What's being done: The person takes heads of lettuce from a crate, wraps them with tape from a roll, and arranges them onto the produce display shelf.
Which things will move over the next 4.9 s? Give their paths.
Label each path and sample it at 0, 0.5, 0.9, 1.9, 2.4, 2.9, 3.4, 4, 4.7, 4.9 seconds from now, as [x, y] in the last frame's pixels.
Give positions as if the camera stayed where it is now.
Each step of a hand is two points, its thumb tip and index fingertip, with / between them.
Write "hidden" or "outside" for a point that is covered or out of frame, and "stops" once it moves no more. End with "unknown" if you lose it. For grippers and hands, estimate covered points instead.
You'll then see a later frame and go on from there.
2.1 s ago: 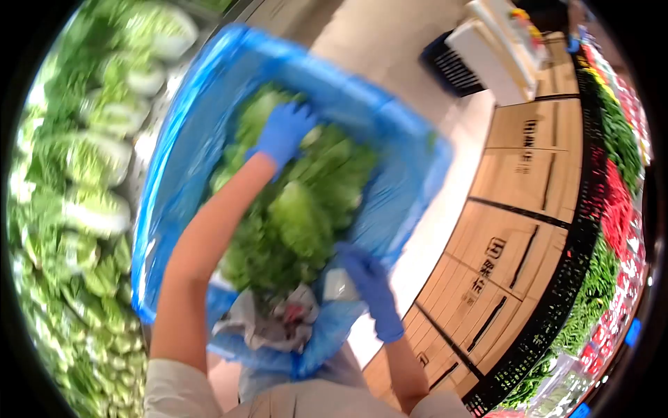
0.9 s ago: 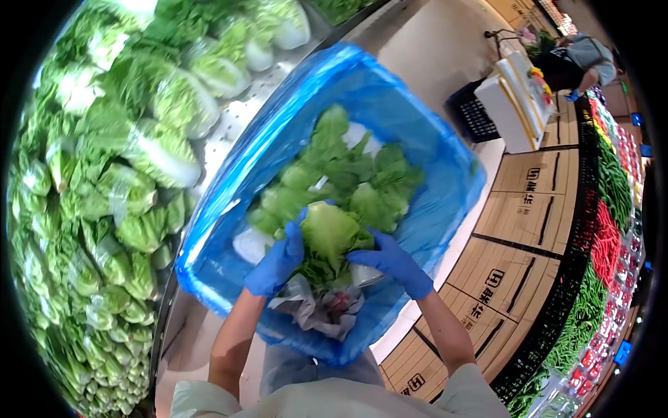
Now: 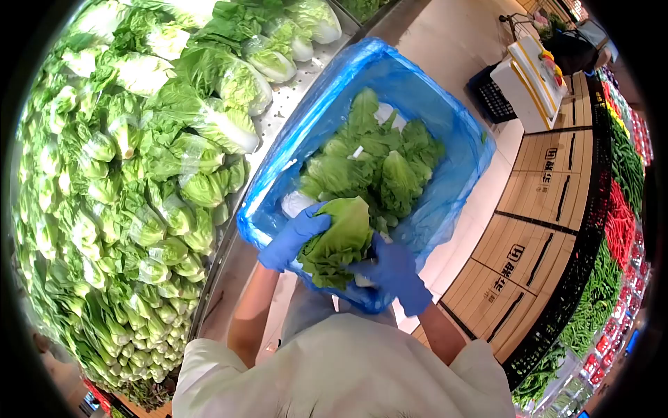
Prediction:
large green lettuce head: [337, 240] [284, 268] [354, 319] [338, 342] [387, 381] [388, 373] [409, 359] [401, 341] [362, 341] [361, 327]
roll of clear tape: [365, 274] [387, 267] [342, 242] [320, 266] [384, 326] [396, 321] [402, 311] [377, 292] [370, 291] [357, 272]
left hand: [322, 220]/[340, 206] [272, 264]/[289, 244] [334, 338]/[351, 281] [316, 354]/[329, 315] [353, 385]/[387, 361] [365, 385]/[395, 343] [374, 369]/[401, 335] [373, 364]/[390, 317] [353, 369]/[358, 287] [357, 359]/[350, 273]
right hand: [347, 272]/[363, 228] [408, 251]/[387, 224] [361, 270]/[370, 205] [351, 305]/[369, 273] [407, 351]/[415, 353] [455, 307]/[458, 286] [429, 321]/[440, 304] [403, 301]/[414, 293] [396, 242]/[388, 237] [426, 237]/[410, 225]

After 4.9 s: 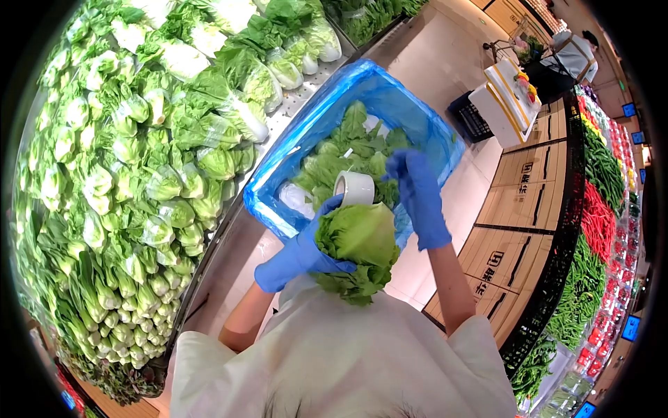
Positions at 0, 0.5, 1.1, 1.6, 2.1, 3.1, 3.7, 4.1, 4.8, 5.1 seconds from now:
large green lettuce head: [357, 245] [343, 221] [328, 188] [330, 186] [329, 203] [365, 273] [349, 257] [305, 230] [328, 282] [321, 292]
roll of clear tape: [354, 190] [412, 171] [351, 206] [352, 203] [374, 223] [368, 217] [350, 207] [362, 248] [329, 215] [318, 220]
left hand: [355, 272]/[348, 197] [351, 243]/[343, 201] [339, 204]/[312, 182] [334, 197]/[317, 177] [314, 196]/[317, 177] [373, 264]/[370, 242] [361, 233]/[363, 207] [304, 206]/[311, 201] [328, 270]/[332, 233] [321, 269]/[328, 248]
right hand: [401, 162]/[389, 157] [425, 170]/[419, 163] [342, 204]/[352, 195] [340, 200]/[358, 193] [369, 216]/[373, 217] [389, 207]/[369, 212] [365, 213]/[343, 204] [371, 262]/[361, 249] [359, 236]/[342, 226] [337, 220]/[323, 214]

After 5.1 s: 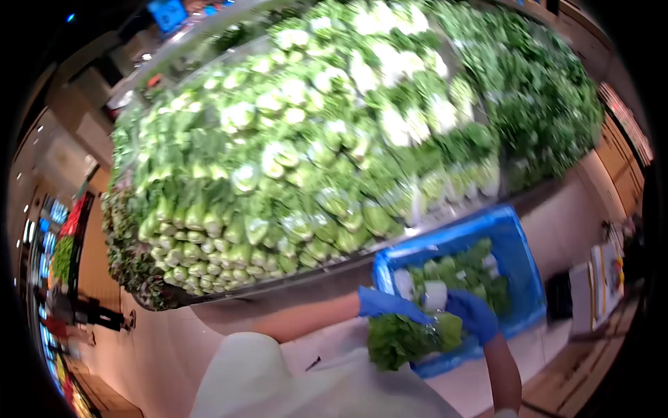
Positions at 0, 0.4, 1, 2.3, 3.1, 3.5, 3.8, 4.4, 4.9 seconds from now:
large green lettuce head: [414, 336] [402, 295] [413, 309] [422, 298] [422, 321] [427, 312] [437, 314] [430, 326] [427, 335]
roll of clear tape: [435, 296] [435, 302] [439, 328] [439, 308] [439, 314] [443, 307] [457, 316] [482, 332] [469, 336]
left hand: [431, 318]/[437, 313] [410, 278]/[418, 279] [414, 288]/[424, 286] [423, 303]/[425, 292] [426, 309]/[435, 310] [436, 308]/[443, 296] [443, 309]/[449, 297] [442, 315]/[449, 312] [424, 317]/[439, 316]
right hand: [447, 303]/[440, 294] [442, 311]/[432, 297] [430, 335]/[430, 323] [437, 317]/[440, 301] [435, 313]/[436, 307] [433, 317]/[443, 310] [441, 316]/[450, 317] [488, 323]/[485, 316] [465, 330]/[468, 332]

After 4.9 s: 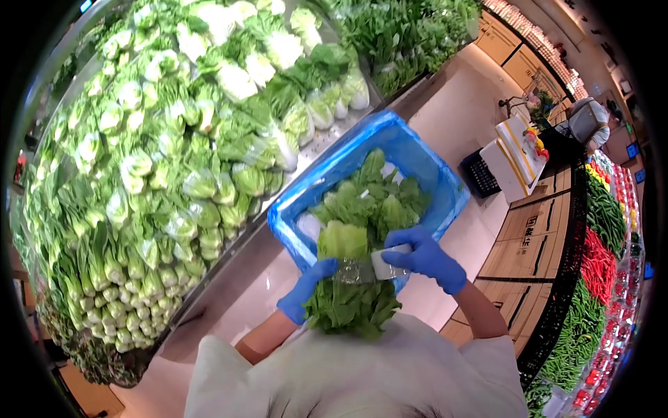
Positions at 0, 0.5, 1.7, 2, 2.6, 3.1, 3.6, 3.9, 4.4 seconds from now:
large green lettuce head: [349, 277] [342, 280] [245, 256] [172, 228] [51, 167] [63, 128] [108, 98] stops
roll of clear tape: [391, 261] [404, 258] [291, 242] [240, 178] [38, 177] [105, 108] [179, 127] [179, 130] [121, 145]
taped bundle of lettuce: [110, 117] [110, 117] [110, 117] [110, 117] [110, 117] [110, 117] [110, 117] [110, 117] [57, 144]
left hand: [333, 262]/[352, 251] [316, 238]/[347, 233] [213, 243]/[243, 229] [146, 221]/[165, 210] [57, 164]/[48, 167] [59, 142]/[56, 123] [100, 101]/[108, 85] [84, 118]/[65, 122] [91, 134]/[70, 143]
right hand: [383, 258]/[389, 258] [406, 242]/[406, 242] [277, 214]/[263, 222] [235, 150]/[226, 161] [42, 220]/[32, 181] [105, 124]/[104, 101] [176, 126]/[178, 107] [176, 125]/[177, 109] [117, 139]/[117, 131]

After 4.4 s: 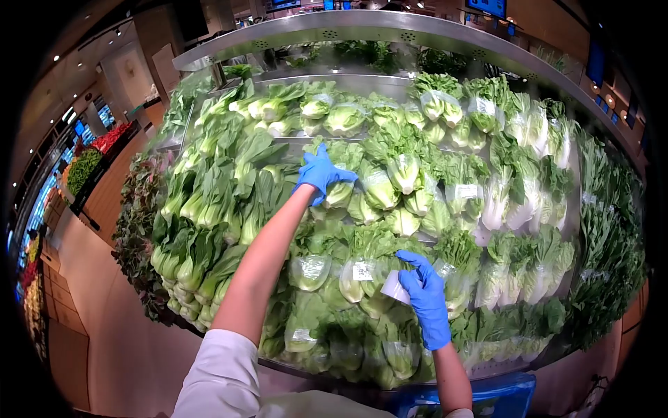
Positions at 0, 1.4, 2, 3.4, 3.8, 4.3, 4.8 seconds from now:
roll of clear tape: [399, 286] [403, 276] [435, 298] outside outside outside outside
taped bundle of lettuce: [332, 182] [343, 125] [400, 94] hidden hidden hidden hidden
left hand: [355, 179]/[319, 143] [323, 103]/[327, 100] [387, 65]/[358, 71] outside outside outside outside
right hand: [402, 275]/[404, 258] [409, 259]/[406, 250] [445, 283]/[442, 274] outside outside outside outside

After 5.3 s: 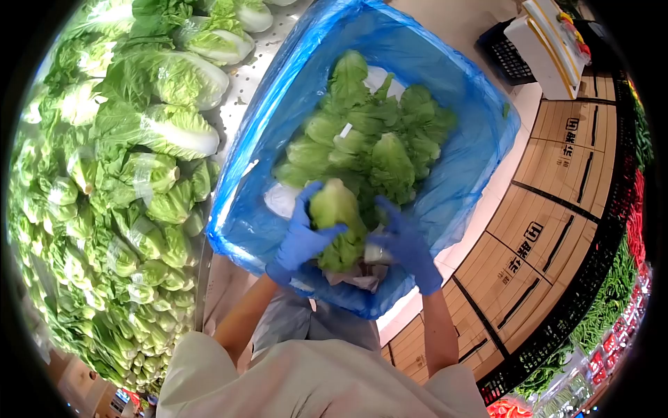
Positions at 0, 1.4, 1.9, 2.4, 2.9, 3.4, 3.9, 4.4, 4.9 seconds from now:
roll of clear tape: [378, 249] [408, 229] [407, 204] [324, 306] [116, 368] [98, 377] [122, 344] [126, 335] [129, 331]
leafy green lettuce head: [337, 223] [301, 203] [290, 224] [202, 291] outside [151, 411] [164, 384] [177, 372] [171, 371]
small green lettuce head: [391, 166] [391, 197] [376, 178] hidden hidden hidden hidden hidden hidden
left hand: [344, 229]/[323, 185] [283, 176]/[299, 175] [263, 209]/[283, 200] [182, 273]/[211, 250] outside/[138, 397] outside/[118, 390] [181, 392]/[136, 365] [190, 384]/[149, 347] [183, 386]/[138, 342]
right hand: [367, 241]/[385, 190] [397, 207]/[403, 195] [396, 183]/[411, 170] [378, 302]/[334, 239] [149, 401]/[106, 356] [102, 386]/[88, 379] [113, 330]/[110, 323] [117, 334]/[109, 321] [126, 321]/[119, 316]

